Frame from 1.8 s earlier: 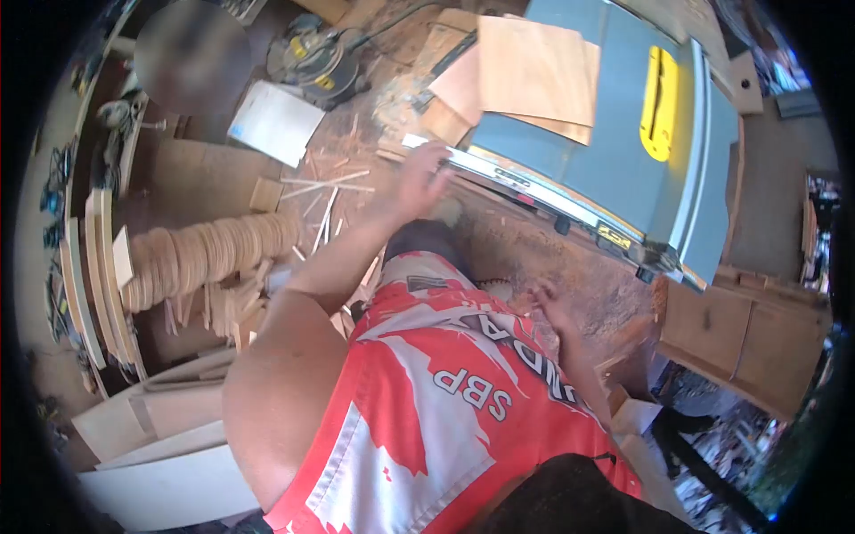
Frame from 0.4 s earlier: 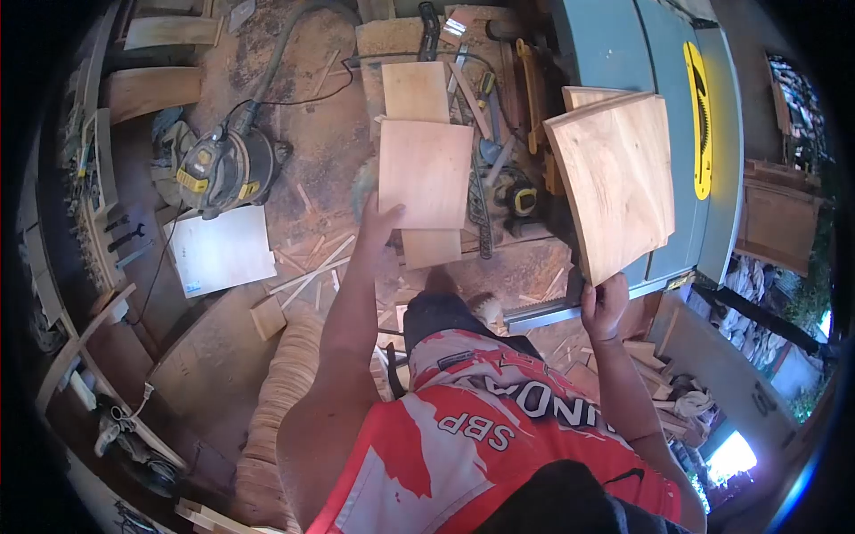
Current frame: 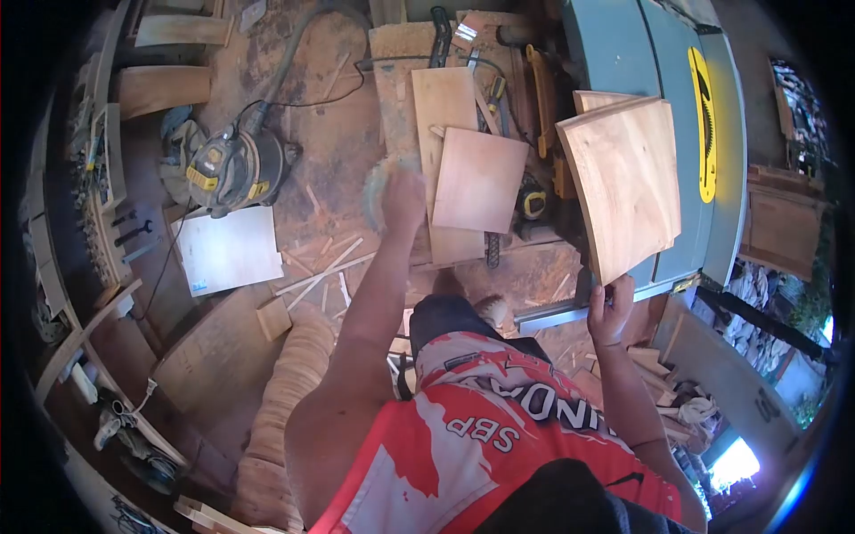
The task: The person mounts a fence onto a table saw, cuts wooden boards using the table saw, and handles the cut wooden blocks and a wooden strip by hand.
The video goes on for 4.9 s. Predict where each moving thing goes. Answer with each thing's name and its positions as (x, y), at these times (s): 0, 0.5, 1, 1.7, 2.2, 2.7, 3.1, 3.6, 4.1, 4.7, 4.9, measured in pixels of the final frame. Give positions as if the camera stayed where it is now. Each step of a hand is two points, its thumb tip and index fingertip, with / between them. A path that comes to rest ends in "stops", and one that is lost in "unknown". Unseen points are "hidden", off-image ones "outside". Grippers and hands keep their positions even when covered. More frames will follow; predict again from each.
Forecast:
thin wooden strip: hidden hidden hidden (792, 337) (793, 326) (788, 335) (788, 358) (784, 342) (781, 339) (784, 338) (784, 327)
left hand: (427, 178)/(417, 168) (420, 111)/(422, 100) (661, 302)/(691, 312) (714, 253)/(726, 235) (720, 230)/(728, 213) (715, 238)/(713, 213) (720, 247)/(716, 218) (716, 239)/(719, 222) (715, 241)/(719, 219) (716, 237)/(723, 220) (716, 231)/(725, 215)
right hand: (596, 281)/(603, 279) (600, 284)/(607, 283) (686, 321)/(671, 297) (715, 241)/(705, 223) (698, 295)/(690, 272) (702, 293)/(694, 270) (712, 285)/(706, 262) (706, 269)/(696, 257) (704, 277)/(698, 253) stops

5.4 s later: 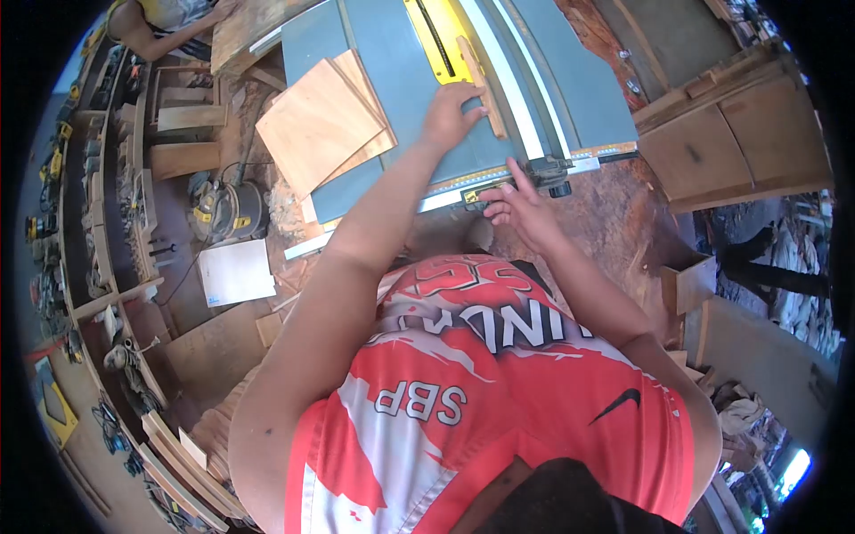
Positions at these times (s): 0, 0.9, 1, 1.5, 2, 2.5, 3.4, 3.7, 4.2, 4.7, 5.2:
pinkish square plywood panel: (307, 208) (307, 208) (307, 208) (307, 208) (307, 208) (307, 208) (307, 208) (312, 179) (326, 177) stops
long pale plywood board: hidden hidden hidden (296, 146) (296, 146) (296, 146) (296, 146) (306, 146) (318, 129) stops
thin wooden strip: (481, 88) (460, 90) (453, 92) (217, 218) (227, 203) (221, 159) (221, 159) (262, 156) (324, 157) stops
flat brown wooden slat: hidden hidden hidden hidden hidden hidden hidden hidden (288, 128) (281, 132) (265, 133)
left hand: (485, 108)/(481, 87) (495, 98)/(486, 74) (496, 93)/(479, 69) (377, 122)/(375, 107) (288, 179)/(290, 177) (334, 137)/(337, 133) (290, 125)/(283, 122) (296, 134)/(298, 130) (291, 143)/(289, 139) (286, 148)/(291, 143) (271, 158)/(269, 148)
right hand: (506, 184)/(510, 161) (547, 187)/(552, 181) (547, 187)/(551, 182) (529, 220)/(532, 218) (333, 167)/(339, 144) (331, 160)/(346, 131) (332, 159)/(346, 131) (333, 159)/(349, 132) (329, 160)/(345, 131) stops

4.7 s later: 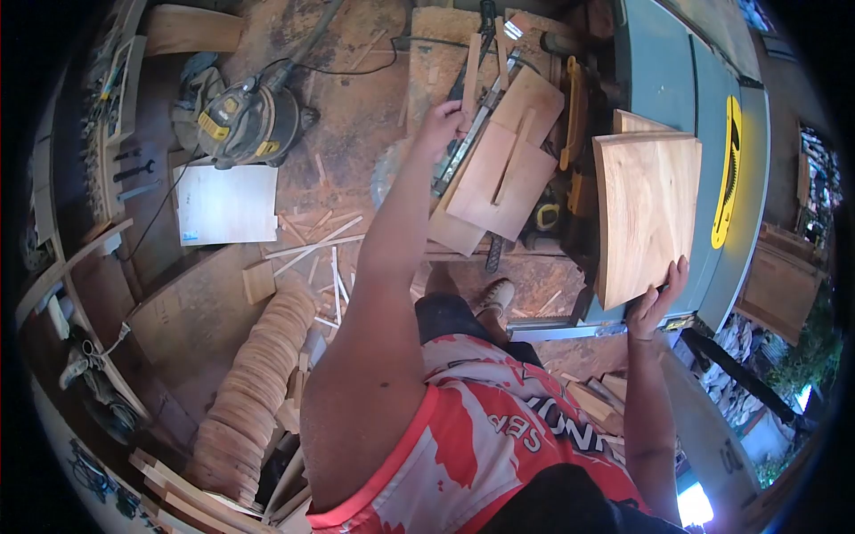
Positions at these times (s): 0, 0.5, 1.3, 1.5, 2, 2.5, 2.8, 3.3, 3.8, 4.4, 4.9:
pinkish square plywood panel: (501, 182) (501, 182) (501, 182) (501, 182) (501, 182) (501, 182) (501, 182) (501, 182) (506, 193) (455, 154) (505, 151)
long pale plywood board: (521, 113) (521, 113) (521, 113) (521, 113) (521, 113) (521, 113) (521, 113) (521, 113) (522, 127) (431, 126) (479, 210)
thin wooden strip: (513, 156) (513, 156) (513, 156) (513, 156) (513, 156) (513, 156) (513, 156) (513, 156) (509, 161) (443, 126) (511, 130)
flat brown wooden slat: (470, 83) (475, 82) (474, 102) (468, 94) (471, 90) (502, 99) (463, 103) (467, 103) (467, 103) hidden hidden
left hand: (466, 110)/(469, 103) (463, 128)/(457, 104) (450, 131)/(435, 117) (454, 131)/(437, 119) (465, 135)/(448, 122) (467, 139)/(455, 123) (460, 142)/(446, 133) (505, 112)/(492, 92) (509, 136)/(496, 104) (423, 102)/(415, 87) (484, 121)/(478, 103)

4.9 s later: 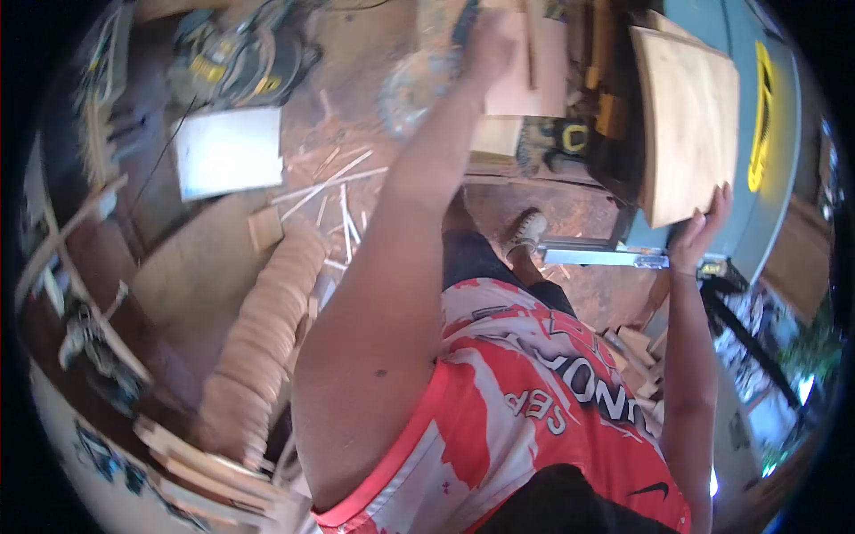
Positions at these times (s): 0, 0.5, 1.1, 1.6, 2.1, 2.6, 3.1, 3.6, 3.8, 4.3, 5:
long pale plywood board: (500, 128) (488, 112) stops
left hand: (503, 32)/(496, 15) (449, 261)/(439, 250) (471, 380)/(465, 374) (455, 381)/(451, 374) (426, 377)/(422, 371) (423, 360)/(420, 353) (441, 378)/(439, 373) (403, 337)/(398, 331) (361, 240)/(356, 236) (334, 157)/(329, 154) (320, 153)/(319, 141)
right hand: (700, 207)/(718, 184) (695, 211)/(711, 188) (674, 206)/(698, 179) (630, 234)/(662, 212) (592, 276)/(604, 254) (571, 350)/(580, 331) (596, 343)/(602, 323) (571, 309)/(586, 294) (571, 230)/(585, 208) (605, 233)/(619, 228) (579, 236)/(583, 218)

